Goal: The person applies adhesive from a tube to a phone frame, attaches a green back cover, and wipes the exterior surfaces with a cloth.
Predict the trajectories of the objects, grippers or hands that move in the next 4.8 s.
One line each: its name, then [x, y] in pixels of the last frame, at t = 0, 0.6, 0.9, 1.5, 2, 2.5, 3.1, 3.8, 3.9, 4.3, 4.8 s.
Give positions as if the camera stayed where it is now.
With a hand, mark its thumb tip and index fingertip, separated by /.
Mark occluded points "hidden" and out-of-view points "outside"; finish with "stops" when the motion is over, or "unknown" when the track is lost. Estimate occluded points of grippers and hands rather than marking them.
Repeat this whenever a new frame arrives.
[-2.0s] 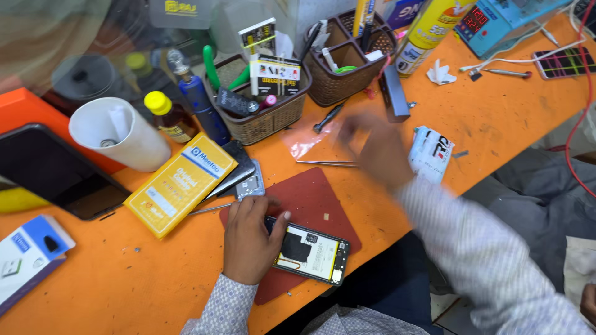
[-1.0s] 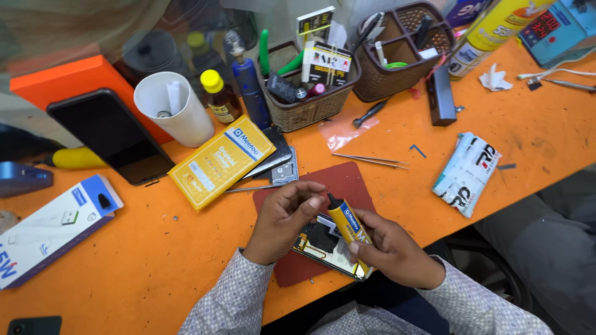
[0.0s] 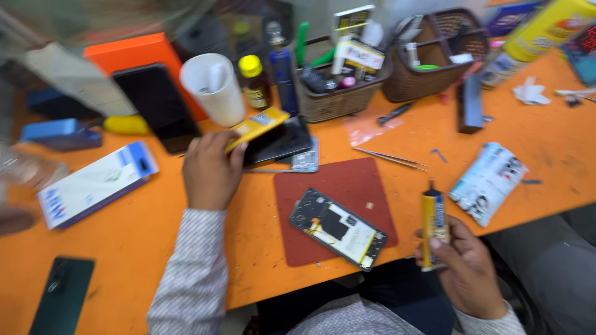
yellow and blue adhesive tube: [434, 228] [367, 213] [353, 241] [356, 253] [368, 250] [373, 256] [378, 269] [375, 203] [375, 201] [358, 202] [352, 202]
small white cloth: [531, 92] [531, 92] [512, 83] [383, 216] [406, 224] [403, 254] [433, 122] stops
flat yellow Meetoo box: [253, 128] [250, 146] stops
left hand: [244, 147]/[235, 139] [373, 195]/[383, 205] [365, 225]/[370, 221] [372, 242]/[377, 222] [384, 256]/[387, 236] [386, 267]/[389, 248] [374, 282]/[389, 257] [292, 157]/[293, 153] [299, 171]/[298, 167] [301, 191]/[299, 189] [301, 197]/[301, 192]
right hand: [434, 240]/[430, 217] [487, 142]/[488, 139] [522, 84]/[529, 77] [396, 224]/[384, 212] [402, 243]/[404, 225] [404, 247]/[399, 247] [414, 242]/[396, 233] [388, 213]/[394, 184] [380, 208]/[392, 179] [360, 209]/[379, 192] [355, 211]/[368, 194]

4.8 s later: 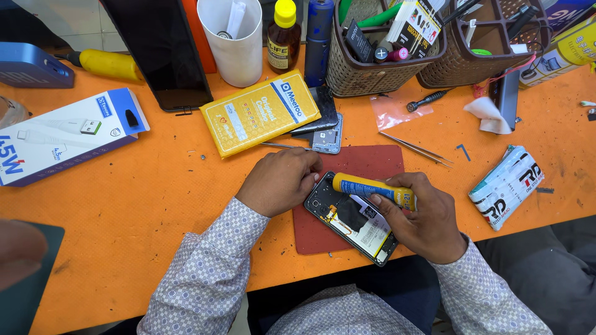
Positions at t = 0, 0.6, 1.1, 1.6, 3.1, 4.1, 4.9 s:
yellow and blue adhesive tube: [372, 191] [375, 188] [382, 188] [395, 200] [451, 270] [407, 224] [355, 210]
left hand: [314, 178]/[313, 171] [315, 181]/[314, 171] [316, 180]/[315, 171] [318, 178]/[318, 169] [325, 190]/[330, 184] [311, 149]/[312, 143] [310, 164]/[312, 155]
right hand: [375, 200]/[393, 184] [378, 196]/[395, 179] [384, 196]/[401, 181] [401, 211]/[415, 196] [458, 281]/[476, 271] [419, 232]/[429, 222] [357, 215]/[377, 209]

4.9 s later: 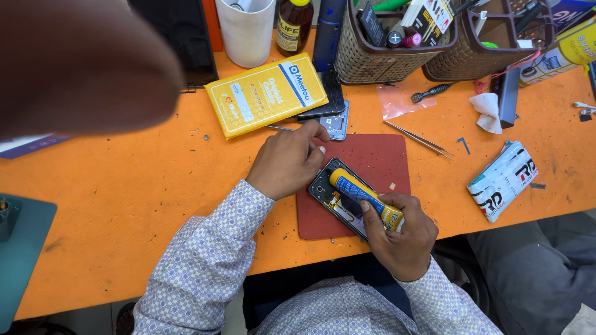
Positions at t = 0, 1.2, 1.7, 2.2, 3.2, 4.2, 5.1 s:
yellow and blue adhesive tube: [363, 198] [370, 219] [399, 240] [433, 265] [546, 210] [402, 78] [402, 78]
green phone back cover: [21, 258] [21, 258] [21, 258] [21, 258] [21, 258] [21, 258] [4, 248]
left hand: [320, 150]/[322, 142] [317, 173]/[315, 162] [317, 174]/[315, 163] [319, 174]/[317, 162] [327, 161]/[320, 154] [329, 152]/[320, 145] [47, 236]/[19, 232]
right hand: [365, 204]/[386, 199] [372, 226]/[390, 214] [399, 248]/[416, 236] [433, 275]/[450, 263] [509, 228]/[515, 203] [421, 141]/[429, 128] [438, 220]/[438, 211]

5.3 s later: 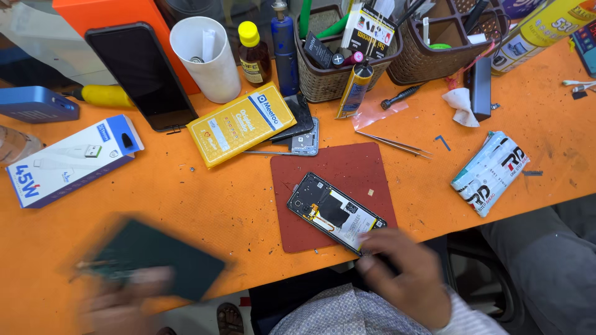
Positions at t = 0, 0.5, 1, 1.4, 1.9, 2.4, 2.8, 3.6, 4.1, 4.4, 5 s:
green phone back cover: [158, 261] [377, 222] [325, 212] [312, 210] [311, 209] [312, 210] [319, 213] [315, 208] [321, 209] [330, 210] [332, 205]
left hand: [215, 270]/[210, 256] [299, 214]/[297, 222] [290, 183]/[288, 178] [291, 196]/[289, 186] [293, 204]/[292, 190] [293, 207]/[304, 196] [294, 210]/[303, 197] [301, 218]/[304, 197] [306, 220]/[302, 198] [306, 220]/[303, 199] [311, 219]/[305, 194]
right hand: [364, 259]/[368, 239] [372, 255]/[383, 209] [334, 243]/[331, 206] [326, 242]/[324, 206] [325, 244]/[323, 207] [324, 244]/[327, 205] [355, 247]/[340, 222] [326, 259]/[313, 225] [347, 263]/[339, 230] [368, 274]/[363, 245] [355, 256]/[374, 205]

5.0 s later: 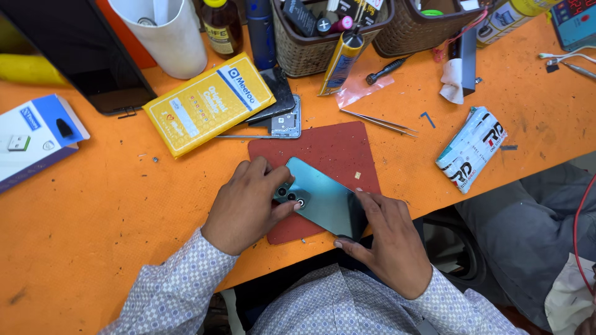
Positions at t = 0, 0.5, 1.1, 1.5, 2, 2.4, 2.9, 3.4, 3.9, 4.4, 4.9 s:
green phone back cover: [322, 198] [324, 198] [349, 176] [352, 177] [321, 175] [320, 173] [322, 173] [329, 175] [331, 183] [335, 196] [336, 208]
small white cloth: [452, 81] [452, 81] [452, 81] [452, 81] [447, 77] [555, 10] hidden hidden hidden hidden [349, 162]
left hand: [295, 209]/[287, 181] [298, 211]/[285, 168] [345, 187]/[347, 178] [348, 183]/[350, 178] [321, 172]/[325, 172] [319, 168]/[323, 168] [320, 170]/[324, 168] [329, 173]/[331, 175] [333, 179]/[331, 180] [335, 185]/[339, 179] [342, 202]/[338, 191]
right hand: [341, 244]/[362, 191] [342, 241]/[355, 194] [369, 206]/[365, 195] [369, 204]/[363, 194] [452, 88]/[461, 91] [586, 7]/[595, 15] outside outside outside [463, 103]/[451, 82] [356, 169]/[357, 156]

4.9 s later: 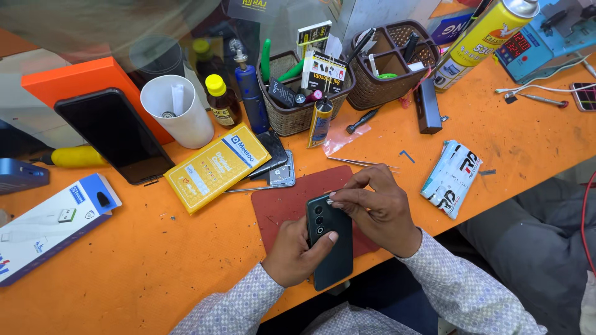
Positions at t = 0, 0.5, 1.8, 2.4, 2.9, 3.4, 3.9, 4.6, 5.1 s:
green phone back cover: [330, 241] [329, 243] [321, 231] [308, 221] [296, 207] [284, 203] [278, 200] [271, 195] [297, 208]
small white cloth: [332, 200] [315, 206] [343, 201] [335, 211] [348, 221] [340, 212] [336, 216] [306, 260] [345, 221]
left hand: [333, 235]/[330, 226] [333, 238]/[329, 232] [322, 230]/[323, 228] [309, 218]/[312, 214] [296, 209]/[302, 216] [282, 205]/[284, 201] [274, 201]/[265, 185] [263, 193]/[259, 183] [296, 207]/[299, 208]
right hand: [338, 205]/[336, 194] [323, 213]/[319, 197] [336, 196]/[333, 194] [331, 202]/[327, 204] [343, 217]/[339, 216] [341, 206]/[336, 202] [339, 209]/[331, 207] [312, 249]/[309, 246] [344, 224]/[343, 222]

